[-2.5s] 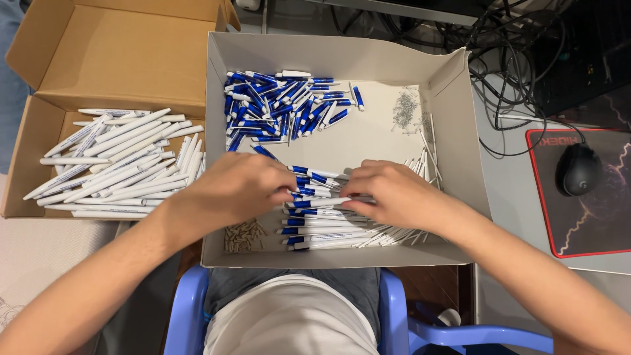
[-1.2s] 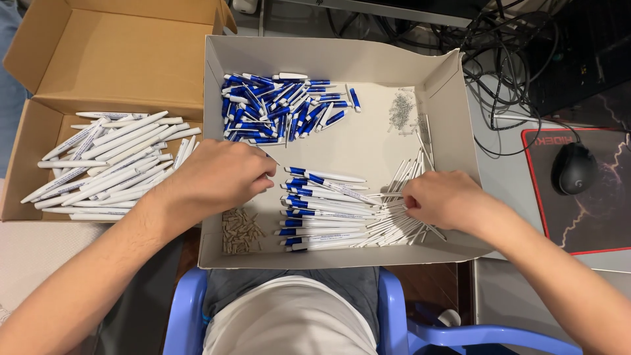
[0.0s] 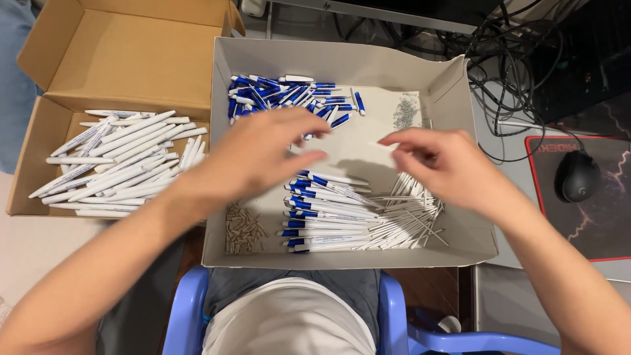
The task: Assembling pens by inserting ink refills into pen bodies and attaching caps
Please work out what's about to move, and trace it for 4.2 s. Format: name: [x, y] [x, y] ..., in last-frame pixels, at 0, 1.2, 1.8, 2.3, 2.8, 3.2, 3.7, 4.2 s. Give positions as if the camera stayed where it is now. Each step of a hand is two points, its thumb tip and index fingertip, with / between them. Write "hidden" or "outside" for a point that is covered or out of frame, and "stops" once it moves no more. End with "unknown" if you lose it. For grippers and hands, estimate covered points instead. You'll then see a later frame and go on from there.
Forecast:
thin white ink refill: [392, 148] [311, 141] [314, 142] [315, 142] [317, 142] [328, 148] stops
small metal spring: hidden hidden hidden [402, 103] [416, 88] [375, 121] [367, 135] [363, 136]
left hand: [325, 158]/[334, 137] [287, 153]/[294, 155] [285, 155]/[294, 155] [286, 155]/[294, 158] [293, 154]/[295, 162] [295, 159]/[304, 164] [293, 160]/[302, 168] [293, 159]/[300, 168]
right hand: [398, 157]/[382, 147] [411, 90]/[398, 93] [399, 132]/[396, 125] [402, 110]/[403, 100] [419, 94]/[419, 92] [383, 123]/[376, 120] [374, 136]/[370, 133] [372, 136]/[366, 135]

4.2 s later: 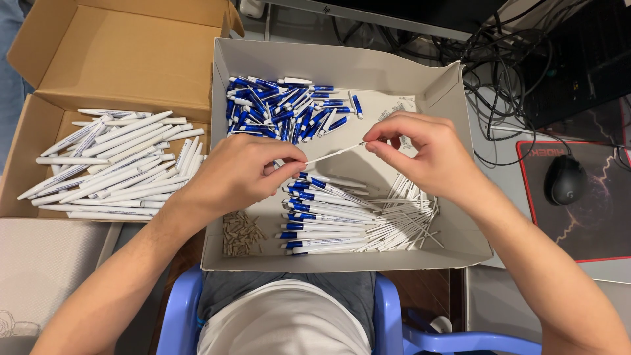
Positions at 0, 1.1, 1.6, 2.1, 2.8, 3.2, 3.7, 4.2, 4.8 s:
thin white ink refill: [332, 154] [332, 154] [335, 156] [333, 164] [377, 146] [391, 140] [394, 152] [396, 152] [391, 167]
white pen barrel: hidden hidden hidden hidden hidden hidden [192, 132] [181, 101] [320, 159]
small metal spring: [365, 142] [366, 145] [362, 150] [375, 137] [393, 117] [378, 130] [384, 147] [386, 147] [372, 163]
left hand: [294, 163]/[301, 172] [297, 158]/[308, 163] [302, 160]/[314, 172] [311, 165]/[321, 175] [259, 121]/[264, 102] [168, 134]/[170, 136] [198, 134]/[193, 131] [191, 96]/[179, 86] [331, 161]/[339, 153]
right hand: [373, 142]/[367, 141] [365, 150]/[358, 152] [365, 150]/[360, 149] [351, 161]/[348, 169] [382, 127]/[377, 141] [384, 136]/[368, 146] [396, 154]/[398, 156] [403, 159]/[396, 153] [385, 169]/[387, 171]

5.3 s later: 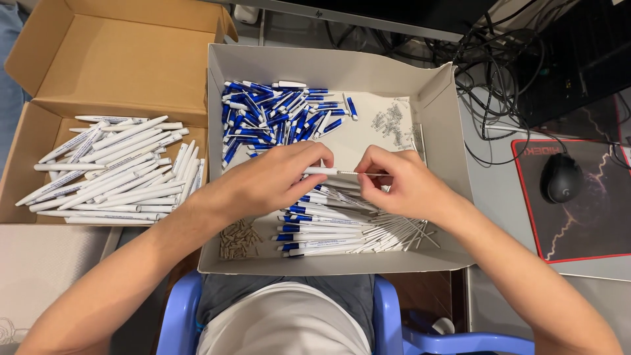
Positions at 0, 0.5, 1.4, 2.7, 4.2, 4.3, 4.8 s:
thin white ink refill: [367, 174] [350, 172] hidden hidden hidden hidden hidden
white pen barrel: [312, 172] [310, 173] [303, 156] [304, 148] [304, 162] [303, 161] [299, 156]
blue pen cap with white clip: [332, 125] [332, 125] [332, 125] [332, 125] [347, 155] [346, 155] [353, 164]
left hand: [321, 175]/[331, 165] [321, 178]/[331, 169] [312, 159]/[329, 152] [305, 154]/[325, 142] [312, 168]/[321, 157] [313, 165]/[322, 156] [310, 163]/[317, 150]
right hand: [362, 177]/[363, 177] [368, 173]/[338, 155] [386, 179]/[391, 170] [359, 135]/[356, 125] [360, 157]/[348, 152] [361, 156]/[346, 151] [357, 163]/[345, 159]

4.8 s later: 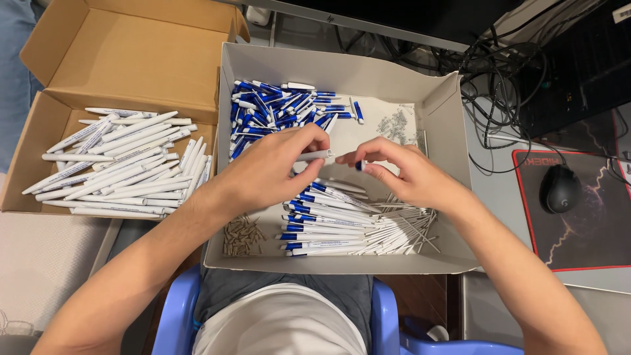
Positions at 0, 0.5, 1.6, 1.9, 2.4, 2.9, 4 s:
white pen barrel: [309, 156] [312, 182] [294, 155] [292, 151] [305, 164] [308, 169] [309, 172]
blue pen cap with white clip: [361, 166] [337, 184] [323, 141] [321, 138] [335, 159] [337, 166] [337, 169]
left hand: [319, 164]/[326, 151] [333, 190]/[342, 178] [324, 145]/[328, 135] [322, 142]/[327, 132] [332, 167]/[335, 156] [338, 175]/[334, 162] [333, 178]/[329, 157]
right hand: [364, 165]/[353, 161] [344, 185]/[337, 181] [255, 218]/[251, 215] [301, 202]/[298, 200] [353, 164]/[353, 159] [353, 162]/[350, 162] [341, 172]/[336, 164]

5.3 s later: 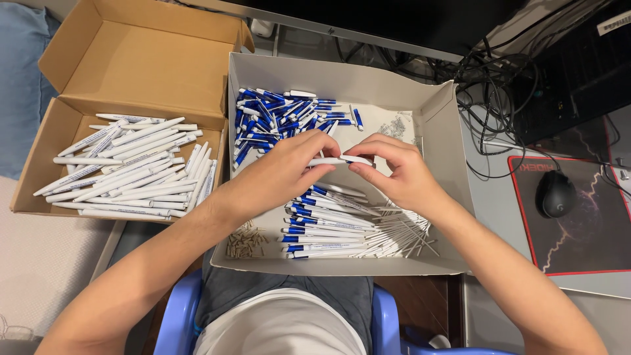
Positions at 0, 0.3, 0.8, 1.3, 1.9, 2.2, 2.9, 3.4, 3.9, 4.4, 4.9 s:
blue pen cap with white clip: [357, 161] [355, 164] [359, 163] [357, 165] [359, 162] [355, 167] [355, 169] [355, 170] [359, 168] [356, 171] [353, 175]
left hand: [328, 167]/[337, 155] [328, 169]/[337, 153] [331, 169]/[338, 163] [332, 169]/[340, 163] [332, 169]/[340, 162] [332, 174]/[341, 165] [333, 173]/[341, 165] [333, 177]/[338, 165] [334, 177]/[339, 169] stops
right hand: [352, 164]/[346, 155] [351, 168]/[353, 159] [352, 172]/[349, 144] [357, 164]/[350, 169] [358, 169]/[353, 160] [359, 161]/[354, 184] [362, 162]/[354, 179] [358, 166]/[349, 174] [356, 171]/[350, 165] [356, 177]/[350, 162] [359, 170]/[358, 185]

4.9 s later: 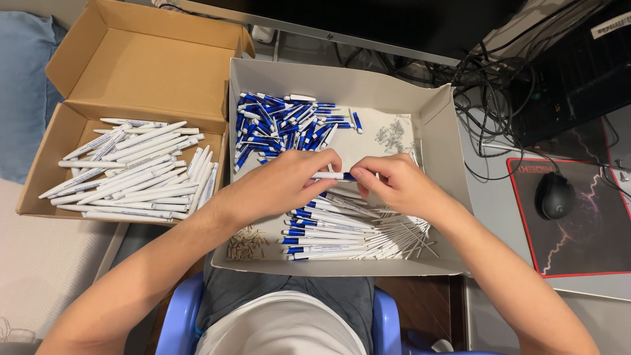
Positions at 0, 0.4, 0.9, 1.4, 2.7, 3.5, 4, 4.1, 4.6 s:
white pen barrel: [321, 176] [320, 174] [321, 175] [323, 177] [337, 173] hidden hidden hidden hidden
blue pen cap with white clip: [352, 177] [354, 174] [353, 176] [353, 179] [352, 151] hidden hidden hidden hidden
left hand: [330, 182]/[336, 172] [329, 187]/[335, 173] [330, 184]/[338, 171] [332, 181]/[343, 173] [337, 187]/[340, 177] [252, 196]/[255, 198] [248, 198]/[249, 204] stops
right hand: [357, 171]/[356, 187] [351, 177]/[347, 170] [351, 184]/[347, 169] [352, 177]/[363, 198] [352, 158]/[348, 141] [320, 240]/[313, 226] [397, 171]/[397, 173] [399, 177]/[395, 179] [396, 190]/[393, 189]

